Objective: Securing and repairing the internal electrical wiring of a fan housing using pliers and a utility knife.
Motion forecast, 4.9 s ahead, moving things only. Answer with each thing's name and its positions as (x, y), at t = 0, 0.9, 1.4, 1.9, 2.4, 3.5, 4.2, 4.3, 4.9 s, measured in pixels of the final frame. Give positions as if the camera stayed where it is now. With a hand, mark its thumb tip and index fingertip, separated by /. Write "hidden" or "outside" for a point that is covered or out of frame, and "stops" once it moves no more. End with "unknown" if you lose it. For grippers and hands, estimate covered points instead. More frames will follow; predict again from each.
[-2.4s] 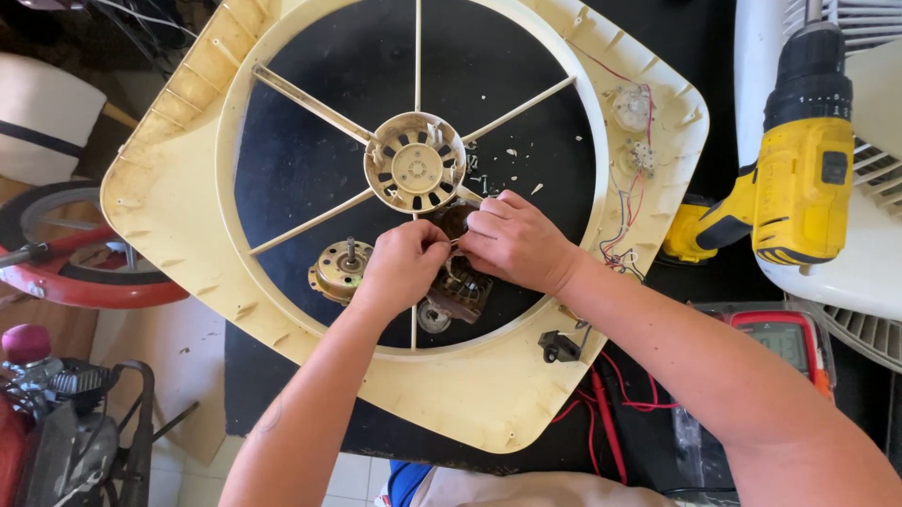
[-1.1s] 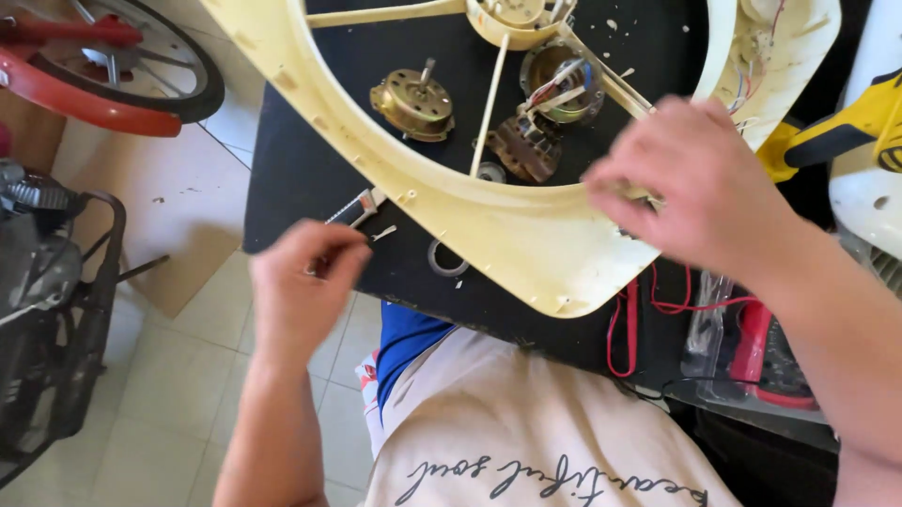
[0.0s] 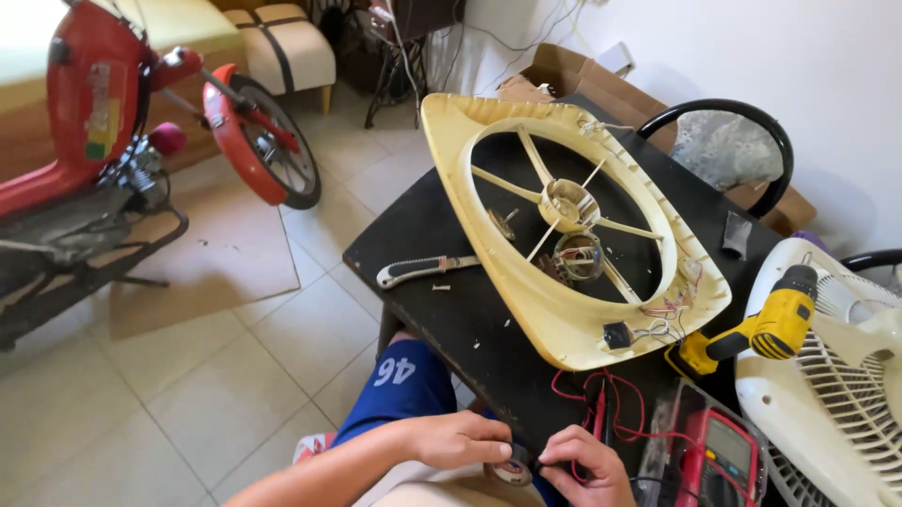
roll of black electrical tape: (516, 465) outside outside outside outside (496, 473) (513, 489) (510, 485) (513, 495)
left hand: (510, 449)/(497, 461) outside outside/(515, 500) outside/(508, 500) outside outside/(477, 465) (474, 417)/(461, 395) (448, 366)/(438, 341) (434, 293)/(426, 262)
right hand: (539, 467)/(541, 459) outside outside outside outside (520, 494)/(517, 483) outside/(523, 473) outside/(522, 469) outside/(531, 474)

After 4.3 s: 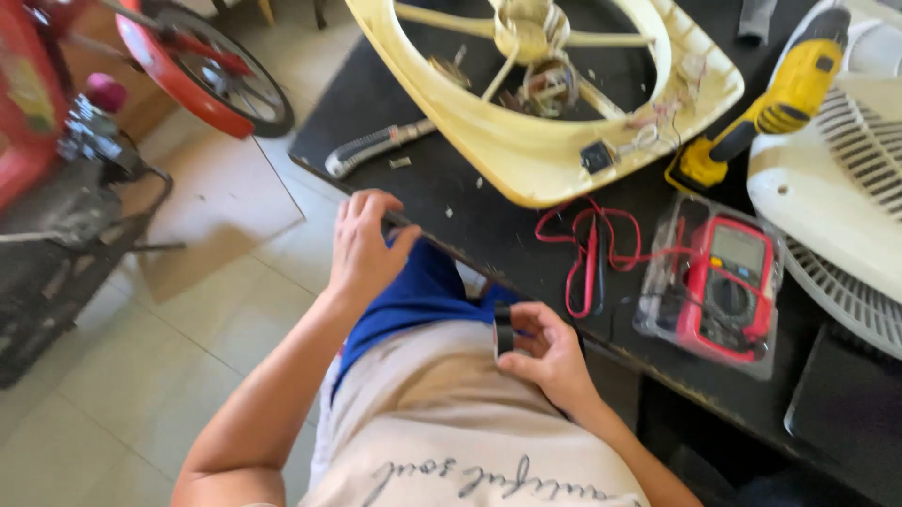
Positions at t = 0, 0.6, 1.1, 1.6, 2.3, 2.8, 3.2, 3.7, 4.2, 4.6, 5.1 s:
roll of black electrical tape: (503, 331) (506, 340) (523, 309) (548, 252) (474, 157) (479, 198) (465, 176) (464, 169) (460, 175) (459, 182) (456, 187)
silver and black utility knife: (378, 144) (378, 144) (378, 144) (378, 144) (378, 144) (377, 138) (365, 135) (376, 193) (396, 181) (403, 185) (378, 194)
left hand: (416, 234)/(396, 210) (391, 166)/(373, 134) (489, 311)/(505, 275) (542, 283)/(544, 253) (473, 189)/(475, 168) (378, 162)/(361, 136) (358, 157)/(345, 139) (346, 203)/(342, 195) (372, 192)/(375, 188) (379, 194)/(382, 189) (348, 209)/(358, 202)
right hand: (498, 363)/(512, 315) (504, 353)/(521, 317) (515, 351)/(548, 302) (542, 318)/(574, 253) (482, 211)/(490, 168) (475, 236)/(483, 191) (462, 226)/(475, 168) (455, 221)/(473, 156) (449, 225)/(461, 155) (451, 229)/(455, 163) (450, 237)/(453, 161)

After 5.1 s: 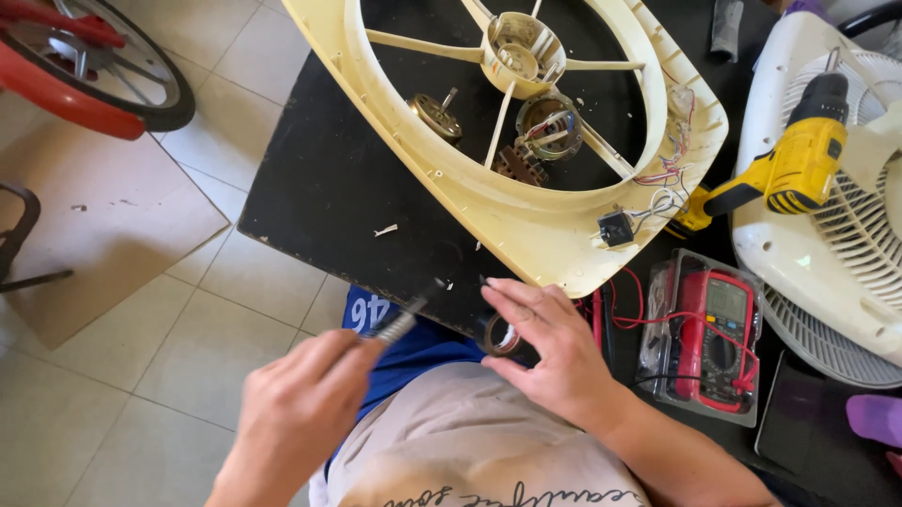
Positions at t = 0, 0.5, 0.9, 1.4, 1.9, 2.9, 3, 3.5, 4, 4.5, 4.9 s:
roll of black electrical tape: (499, 334) (457, 312) (451, 301) (447, 308) (452, 305) (479, 287) stops
silver and black utility knife: (393, 328) (342, 204) (350, 192) (336, 206) stops
short strip of black tape: hidden hidden hidden (401, 272) (410, 274) (403, 276) (413, 279) (510, 206) (526, 123) (513, 116) (509, 117)
round motor stator with wire leads: (550, 127) (550, 127) (550, 127) (550, 127) (550, 127) (550, 127) (550, 127) (542, 129) (525, 137) (531, 130) (534, 128)
left hand: (362, 360)/(375, 353) (334, 239)/(334, 223) (360, 233)/(355, 224) (412, 278)/(417, 265) (420, 279)/(423, 277) (398, 276)/(402, 277) (405, 279)/(410, 283) (498, 208)/(503, 199) (515, 126)/(518, 126) (501, 116)/(503, 119) (495, 122)/(498, 126)
right hand: (479, 362)/(486, 291) (439, 347)/(445, 271) (441, 331)/(430, 263) (446, 333)/(423, 276) (450, 332)/(429, 279) (486, 400)/(468, 352) (521, 386)/(520, 374) (556, 139)/(561, 137) (528, 132)/(532, 132) (539, 135)/(545, 135) (539, 129)/(548, 129)

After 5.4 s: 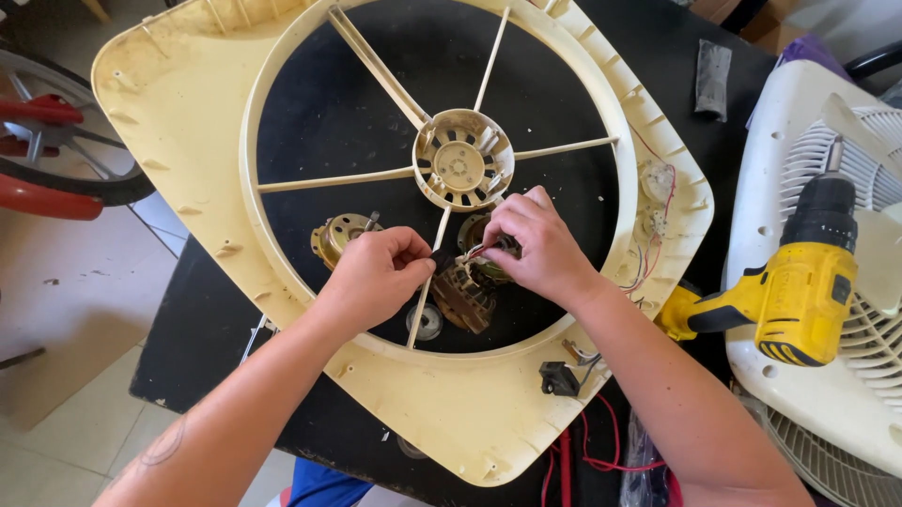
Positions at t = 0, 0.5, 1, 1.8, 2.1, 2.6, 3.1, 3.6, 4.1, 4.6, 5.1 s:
short strip of black tape: (441, 259) (450, 260) (471, 256) (470, 249) (474, 248) (463, 249) (463, 253) (473, 254) (478, 255) stops
left hand: (423, 268)/(430, 269) (435, 261)/(439, 262) (465, 255)/(461, 257) (467, 251)/(460, 248) (468, 252)/(464, 249) (453, 252)/(454, 250) (451, 253)/(456, 251) (460, 249)/(463, 249) (464, 250)/(465, 249) stops
right hand: (481, 249)/(491, 246) (491, 249)/(499, 248) (492, 251)/(502, 248) (488, 252)/(498, 247) (484, 254)/(500, 249) (481, 248)/(485, 239) (479, 260)/(489, 248) (496, 274)/(491, 268) (501, 282)/(485, 271) (503, 289)/(487, 272) (506, 288)/(490, 273)

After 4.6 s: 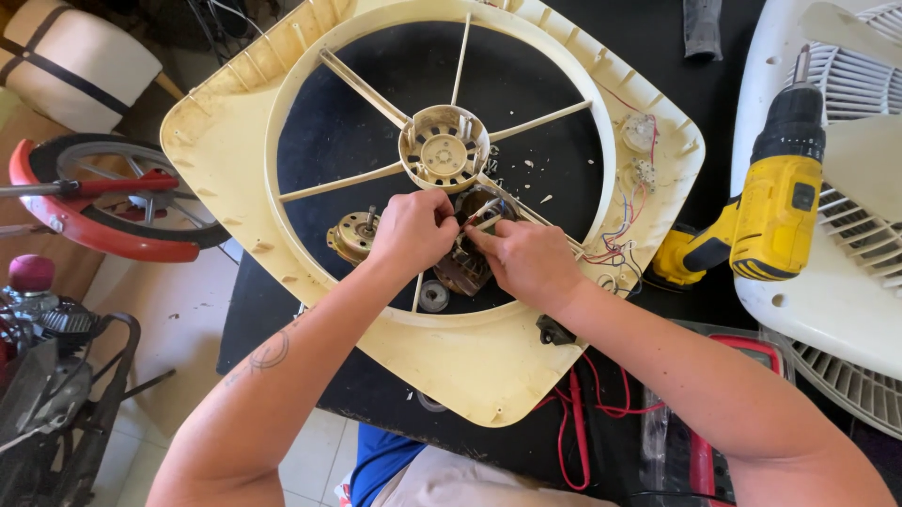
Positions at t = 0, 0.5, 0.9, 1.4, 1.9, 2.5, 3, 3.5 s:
left hand: (449, 219)/(451, 220) (452, 218)/(453, 219) (455, 219)/(456, 217) (465, 228)/(466, 224) (462, 221)/(463, 219) (464, 228)/(465, 221) (461, 224)/(465, 220) (468, 224)/(471, 219)
right hand: (487, 250)/(472, 237) (489, 249)/(475, 238) (490, 248)/(475, 238) (488, 248)/(476, 241) (489, 250)/(477, 241) (490, 251)/(475, 241) (475, 233)/(470, 222) (474, 224)/(474, 226)

